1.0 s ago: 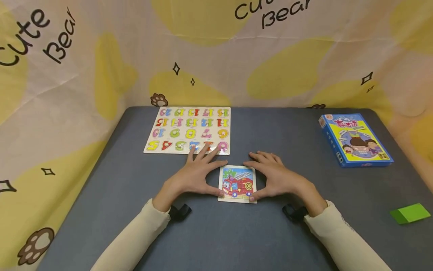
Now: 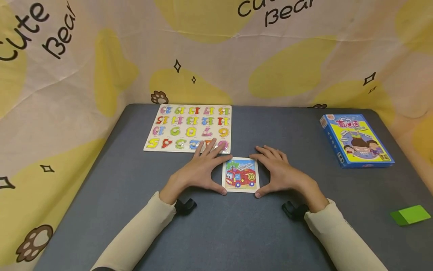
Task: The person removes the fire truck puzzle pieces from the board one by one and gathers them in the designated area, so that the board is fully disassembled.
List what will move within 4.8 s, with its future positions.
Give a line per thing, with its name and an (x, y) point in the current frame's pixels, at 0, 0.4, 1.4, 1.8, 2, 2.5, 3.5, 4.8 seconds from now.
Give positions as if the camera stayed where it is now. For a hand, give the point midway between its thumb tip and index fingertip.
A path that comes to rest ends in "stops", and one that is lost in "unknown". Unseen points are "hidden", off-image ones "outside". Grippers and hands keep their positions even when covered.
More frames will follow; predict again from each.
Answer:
right hand: (249, 175) (250, 174) (249, 165) (234, 163) (231, 164) stops

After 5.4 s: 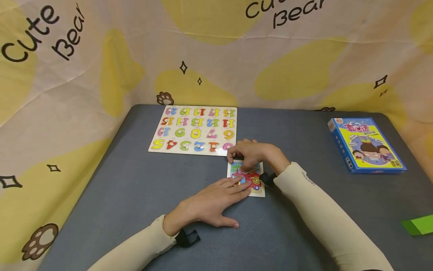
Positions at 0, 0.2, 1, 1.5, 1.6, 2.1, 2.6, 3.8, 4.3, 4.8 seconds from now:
green and blue corner puzzle piece: (235, 167) (235, 167) (235, 167) (235, 167) (235, 167) (236, 166) (236, 166) (236, 167) (241, 158) (262, 138)
right hand: (236, 169) (236, 168) (233, 166) (234, 167) (234, 166) (235, 166) (235, 166) (232, 167) (238, 158) (260, 137)

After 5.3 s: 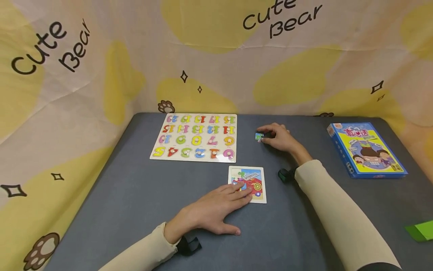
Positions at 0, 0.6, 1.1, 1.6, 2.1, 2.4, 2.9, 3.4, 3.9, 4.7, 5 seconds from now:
green and blue corner puzzle piece: (260, 137) (257, 134) (253, 127) stops
right hand: (258, 135) (257, 133) (254, 126) (254, 124) (256, 132) (252, 149) (244, 172) stops

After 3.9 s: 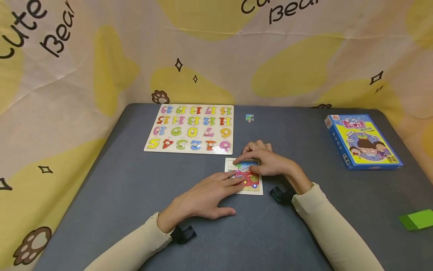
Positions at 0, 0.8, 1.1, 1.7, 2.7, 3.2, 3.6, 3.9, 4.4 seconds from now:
blue edge puzzle piece with green tab: (244, 166) (244, 166) (244, 166) (243, 165) (243, 164) (243, 164) (243, 163) (243, 160) (251, 151)
right hand: (241, 167) (240, 167) (240, 167) (241, 168) (239, 166) (240, 167) (239, 164) (240, 161) (248, 152)

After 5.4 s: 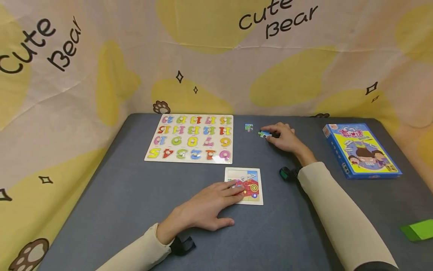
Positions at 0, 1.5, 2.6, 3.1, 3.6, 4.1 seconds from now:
right hand: (262, 133) (265, 126) (269, 123) (262, 138) (248, 172) (249, 180)

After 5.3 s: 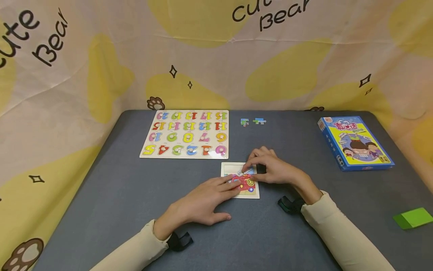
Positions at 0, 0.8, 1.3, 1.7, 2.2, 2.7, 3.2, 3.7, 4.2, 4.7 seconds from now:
blue and red corner puzzle piece: (250, 171) (250, 169) (250, 170) (250, 169) (252, 167) (258, 158) (270, 146) (276, 132) (277, 127) (276, 124)
right hand: (244, 176) (245, 172) (245, 171) (245, 171) (247, 168) (255, 159) (267, 145) (274, 132) (276, 126) (274, 122)

